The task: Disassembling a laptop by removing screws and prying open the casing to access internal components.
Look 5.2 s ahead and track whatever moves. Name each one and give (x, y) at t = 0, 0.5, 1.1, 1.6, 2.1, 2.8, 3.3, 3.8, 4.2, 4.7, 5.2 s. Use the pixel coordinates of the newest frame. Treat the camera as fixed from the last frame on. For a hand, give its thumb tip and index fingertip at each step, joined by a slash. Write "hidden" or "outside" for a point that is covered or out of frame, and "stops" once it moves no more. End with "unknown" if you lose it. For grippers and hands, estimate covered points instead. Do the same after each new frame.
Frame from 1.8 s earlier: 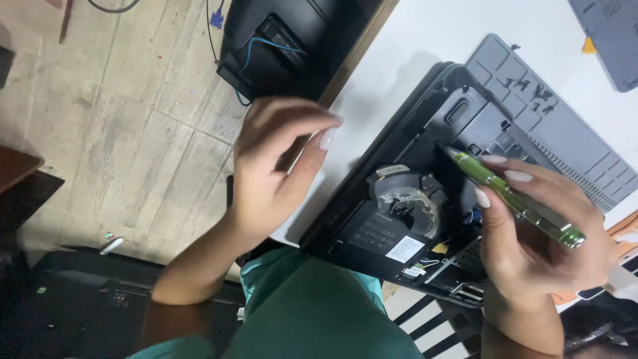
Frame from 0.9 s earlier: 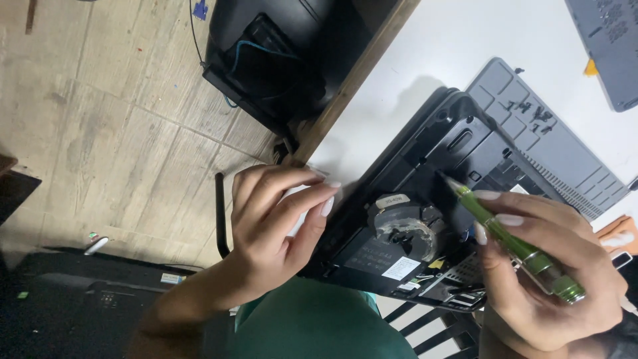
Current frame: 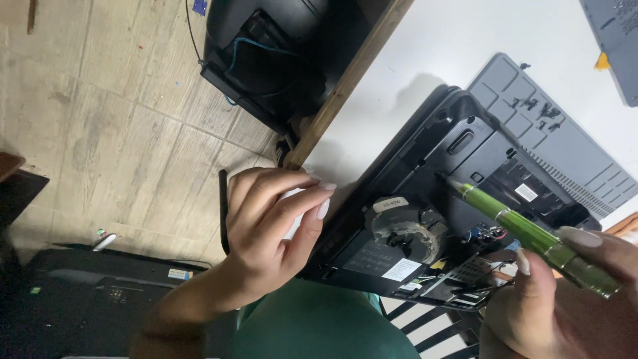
green precision screwdriver: (525, 232) (514, 241) (518, 245) (515, 245) (512, 245) (519, 237) (519, 255) (265, 262) (280, 248) (285, 249) (287, 249)
broken curved gray magnet: (407, 230) (407, 230) (407, 230) (407, 230) (407, 230) (407, 230) (407, 230) (394, 220) (406, 215) (406, 217) (437, 198)
left hand: (318, 198)/(328, 188) (316, 199)/(327, 189) (316, 200)/(328, 189) (319, 200)/(329, 191) (459, 220)/(498, 199) (477, 229)/(483, 204) (508, 283)/(526, 237) (334, 270)/(312, 235) (332, 253)/(313, 231) stops
right hand: (523, 256)/(541, 246) (561, 253)/(559, 282) (558, 269)/(553, 261) (540, 294)/(556, 292) (533, 297)/(563, 305) (555, 314)/(564, 289) (444, 269)/(539, 244) (397, 238)/(425, 221) (403, 235)/(436, 216) (405, 238)/(436, 220) (428, 219)/(473, 198)

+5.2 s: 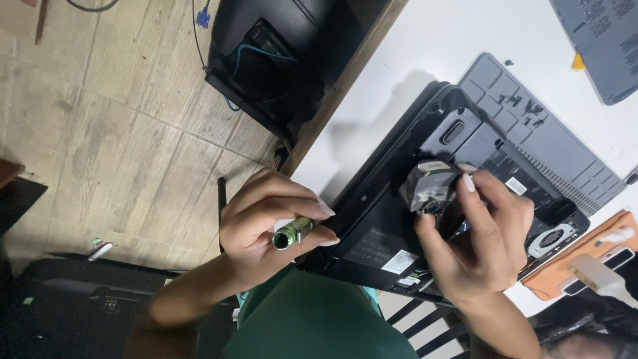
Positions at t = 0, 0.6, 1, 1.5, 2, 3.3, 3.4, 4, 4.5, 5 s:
green precision screwdriver: (295, 232) (293, 232) (322, 211) (336, 180) (347, 177) (345, 183) (344, 182) (340, 189) (340, 191) (330, 198)
broken curved gray magnet: (434, 186) (464, 167) (467, 175) (427, 167) (430, 151) (487, 173) (560, 176) (412, 170) (387, 144) (383, 164)
left hand: (338, 237)/(323, 214) (339, 237)/(323, 216) (346, 217)/(328, 198) (330, 181)/(333, 160) (341, 185)/(339, 166) (346, 185)/(343, 167) (344, 183)/(343, 166) (345, 184)/(344, 168) (345, 187)/(344, 173) (344, 187)/(340, 175)
right hand: (426, 207)/(467, 184) (450, 188)/(504, 159) (455, 200)/(507, 164) (424, 192)/(460, 163) (430, 179)/(472, 153) (484, 197)/(520, 161) (555, 198)/(590, 153) (424, 202)/(445, 165) (397, 166)/(422, 136) (393, 187)/(414, 167)

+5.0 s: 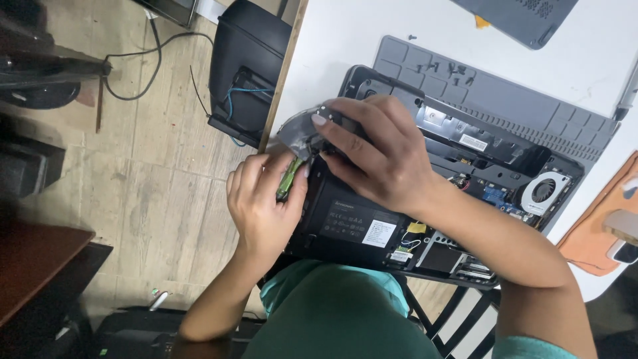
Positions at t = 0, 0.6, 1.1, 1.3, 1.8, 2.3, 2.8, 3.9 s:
green precision screwdriver: (290, 177) (297, 164) (300, 168) (282, 163) (350, 170) (366, 178) (303, 149) (234, 198)
broken curved gray magnet: (307, 131) (323, 188) (326, 193) (329, 193) (344, 202) (347, 205) (331, 190) (330, 122)
left hand: (301, 166)/(293, 155) (302, 163)/(295, 148) (302, 161)/(291, 153) (280, 164)/(263, 151) (327, 142)/(347, 129) (348, 138)/(361, 130) (324, 136)/(303, 111) (241, 183)/(231, 168)
right hand: (322, 148)/(321, 123) (339, 200)/(334, 179) (346, 198)/(340, 180) (348, 200)/(345, 182) (352, 204)/(350, 186) (353, 206)/(350, 186) (355, 203)/(356, 187) (348, 137)/(357, 115)

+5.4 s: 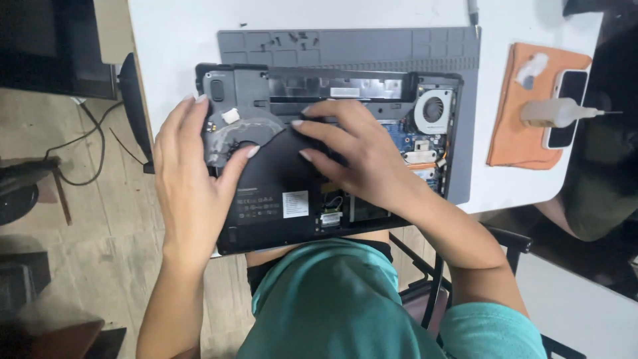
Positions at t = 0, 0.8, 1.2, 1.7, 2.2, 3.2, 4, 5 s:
broken curved gray magnet: (239, 133) (245, 132) (224, 134) (192, 135) (191, 124) (162, 161) (248, 129) (249, 122)
left hand: (248, 144)/(202, 103) (238, 144)/(211, 110) (223, 152)/(186, 126) (189, 155)/(145, 127) (187, 140)/(165, 152) (163, 189)/(161, 162) (244, 138)/(212, 107) (257, 130)/(217, 106)
right hand: (305, 151)/(297, 124) (495, 92)/(491, 85) (502, 117)/(498, 110) (491, 119)/(486, 115) (484, 120)/(480, 114) (322, 257)/(315, 252) (370, 225)/(361, 214) (409, 195)/(410, 191)

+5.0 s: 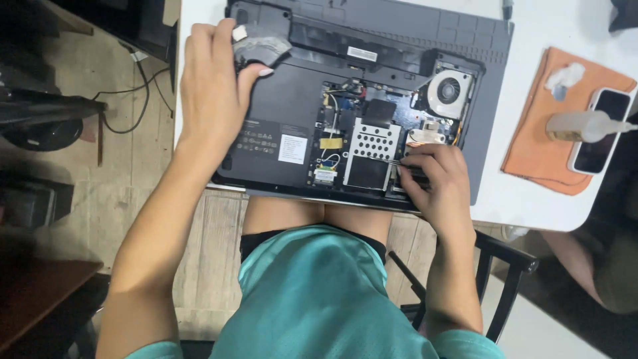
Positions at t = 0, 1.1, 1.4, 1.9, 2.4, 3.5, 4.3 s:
broken curved gray magnet: (259, 50) (204, 25) (197, 20) (192, 20) (187, 19) (229, 36) (239, 34)
black tweezers: (404, 165) (306, 32) (296, 33) (295, 8) (298, 34) (327, 12) (351, 15)
left hand: (265, 61)/(232, 24) (202, 40)/(196, 18) (193, 35)/(188, 16) (190, 35)/(182, 15) (186, 32)/(179, 12) (238, 53)/(204, 22) (256, 49)/(209, 18)
right hand: (403, 166)/(404, 161) (268, 18)/(272, 22) (257, 23)/(260, 26) (252, 2)/(257, 4) (256, 25)/(260, 27) outside/(298, 2) outside

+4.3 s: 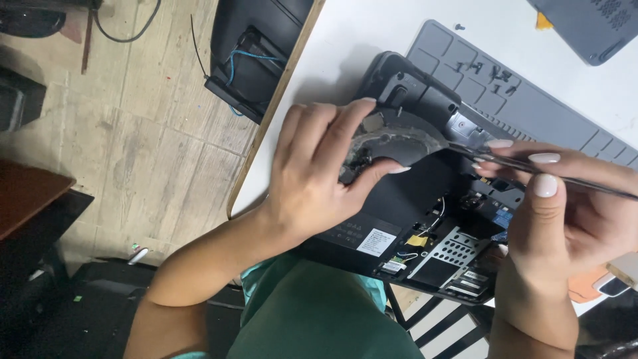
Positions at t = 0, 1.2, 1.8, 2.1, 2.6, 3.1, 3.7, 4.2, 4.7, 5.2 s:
broken curved gray magnet: (394, 142) (354, 113) (349, 111) (349, 110) (350, 109) (349, 109) (343, 108) (345, 108) stops
black tweezers: (543, 173) (464, 185) (474, 157) (475, 151) (472, 174) (473, 166) (457, 191) (467, 189) (478, 191) (459, 191)
left hand: (404, 162)/(363, 107) (358, 142)/(333, 87) (357, 140)/(330, 89) (356, 140)/(330, 87) (357, 141)/(330, 86) (355, 140)/(329, 84) (351, 138)/(323, 86) (352, 140)/(323, 83) (355, 141)/(323, 84) (357, 140)/(325, 83)
right hand: (547, 173)/(547, 162) (431, 176)/(434, 163) (437, 158)/(443, 135) (439, 153)/(443, 131) (429, 162)/(427, 147) (429, 149)/(433, 140) (418, 170)/(430, 154) (422, 174)/(438, 160) (436, 178)/(439, 164) (422, 179)/(420, 162)

